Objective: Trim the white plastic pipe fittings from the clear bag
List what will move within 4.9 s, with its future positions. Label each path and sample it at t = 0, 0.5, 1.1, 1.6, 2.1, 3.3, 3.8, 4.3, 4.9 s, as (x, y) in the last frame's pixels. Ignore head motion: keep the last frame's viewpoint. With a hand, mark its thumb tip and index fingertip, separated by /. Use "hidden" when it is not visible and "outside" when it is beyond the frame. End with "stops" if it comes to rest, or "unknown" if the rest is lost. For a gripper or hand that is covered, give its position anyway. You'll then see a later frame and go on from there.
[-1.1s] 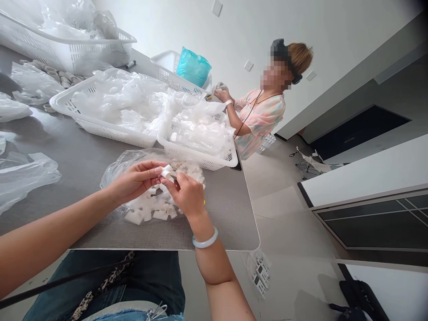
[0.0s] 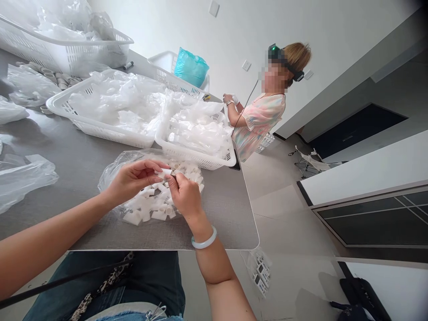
white plastic tee fitting: (165, 173) (164, 174) (165, 177) (164, 174) (160, 172) (154, 167) (154, 169) (151, 171) (149, 170)
left hand: (163, 179)/(162, 176) (163, 177)/(165, 169) (163, 174)/(165, 170) (162, 170)/(163, 173) (159, 176)/(162, 170) (151, 172)/(140, 170) (150, 173)/(141, 180) (150, 171)/(148, 179) (148, 172)/(150, 172)
right hand: (165, 175)/(171, 189) (166, 175)/(174, 186) (159, 180)/(173, 186) (160, 179)/(172, 188) (199, 180)/(196, 182) (163, 172)/(158, 163) (153, 168)/(143, 171) (152, 178)/(146, 159) (161, 173)/(152, 173)

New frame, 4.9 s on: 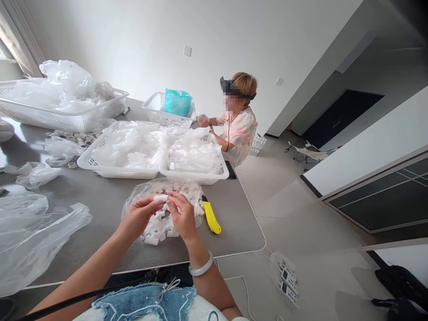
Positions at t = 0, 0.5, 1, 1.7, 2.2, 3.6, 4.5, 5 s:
white plastic tee fitting: (161, 198) (155, 193) (158, 203) (152, 214) (149, 211) (153, 205) (154, 207) (152, 202)
left hand: (161, 200)/(162, 199) (159, 196)/(154, 200) (161, 198)/(161, 202) (155, 214)/(156, 207) (154, 207)/(148, 209) (154, 207)/(151, 210) (155, 209)/(154, 206) (152, 203)/(151, 201)
right hand: (171, 198)/(164, 199) (187, 193)/(181, 179) (162, 203)/(159, 193) (152, 218)/(146, 215) (151, 221)/(146, 211) (167, 209)/(158, 209) (157, 205)/(150, 202) (165, 204)/(157, 194)

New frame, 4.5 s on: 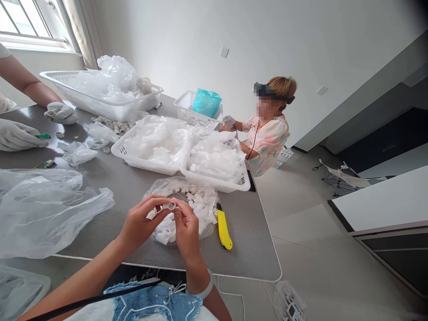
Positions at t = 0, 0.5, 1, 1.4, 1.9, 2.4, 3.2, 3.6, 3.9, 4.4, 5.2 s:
white plastic tee fitting: (171, 206) (170, 200) (173, 157) (175, 152) (180, 150) (185, 149) (213, 192) (210, 198) hidden hidden hidden
small clear plastic bag: hidden hidden hidden hidden (169, 149) (172, 150) (190, 198) (192, 209) (193, 210) (190, 222) (223, 157)
left hand: (172, 209)/(172, 205) (171, 202)/(169, 199) (158, 153)/(158, 148) (161, 148)/(160, 150) (171, 140)/(169, 136) (171, 133)/(164, 139) unknown
right hand: (175, 205)/(168, 199) (182, 205)/(176, 192) (173, 149)/(172, 157) (175, 142)/(174, 152) (170, 147)/(171, 149) (188, 143)/(185, 148) (219, 189)/(209, 192) (209, 200)/(202, 198) (205, 203)/(203, 194) (201, 230)/(201, 222) (223, 162)/(225, 160)

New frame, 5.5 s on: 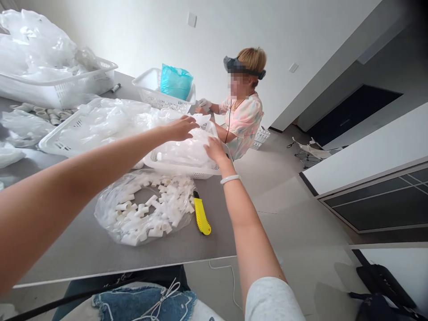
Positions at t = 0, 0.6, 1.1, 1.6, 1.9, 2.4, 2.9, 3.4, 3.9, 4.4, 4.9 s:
left hand: (192, 137)/(198, 129) (147, 198)/(149, 200) (150, 199)/(154, 197) unknown
right hand: (204, 146)/(203, 139) (165, 196)/(154, 200) (171, 195)/(158, 197) (170, 195)/(160, 196) (169, 196)/(158, 199) (168, 198)/(156, 202) (168, 199)/(158, 201) (167, 199)/(158, 201) (163, 196)/(155, 193) (155, 198)/(149, 193) (173, 197)/(159, 206)

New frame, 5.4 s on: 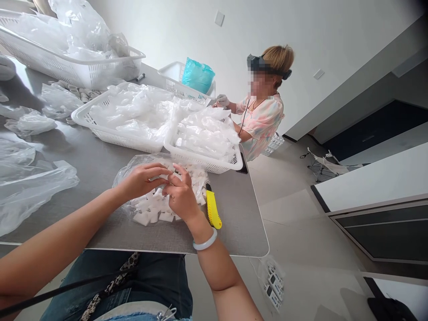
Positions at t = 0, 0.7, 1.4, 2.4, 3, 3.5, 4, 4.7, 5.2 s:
white plastic tee fitting: (167, 178) (167, 169) hidden (166, 173) (165, 176) (167, 177) (167, 178) (165, 180) (169, 177)
left hand: (165, 177)/(172, 178) (164, 171)/(166, 169) (164, 172)/(170, 175) (167, 177)/(170, 173) (165, 178)/(172, 175) (166, 176)/(172, 176) (169, 178)/(179, 177) (169, 182)/(173, 179) (171, 184)/(174, 178)
right hand: (169, 188)/(159, 199) (182, 184)/(170, 191) (166, 185)/(154, 186) (190, 170)/(185, 173) (177, 187)/(165, 191) (167, 188)/(154, 197) unknown

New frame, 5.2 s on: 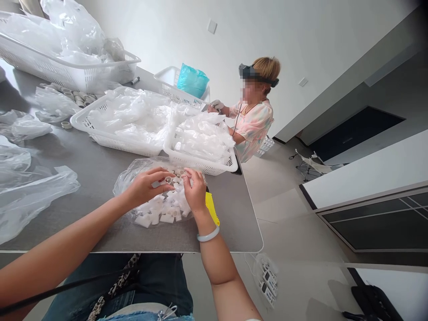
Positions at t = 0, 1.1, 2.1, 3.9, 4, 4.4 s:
left hand: (173, 186)/(174, 181) (166, 182)/(176, 176) (165, 177)/(170, 179) unknown

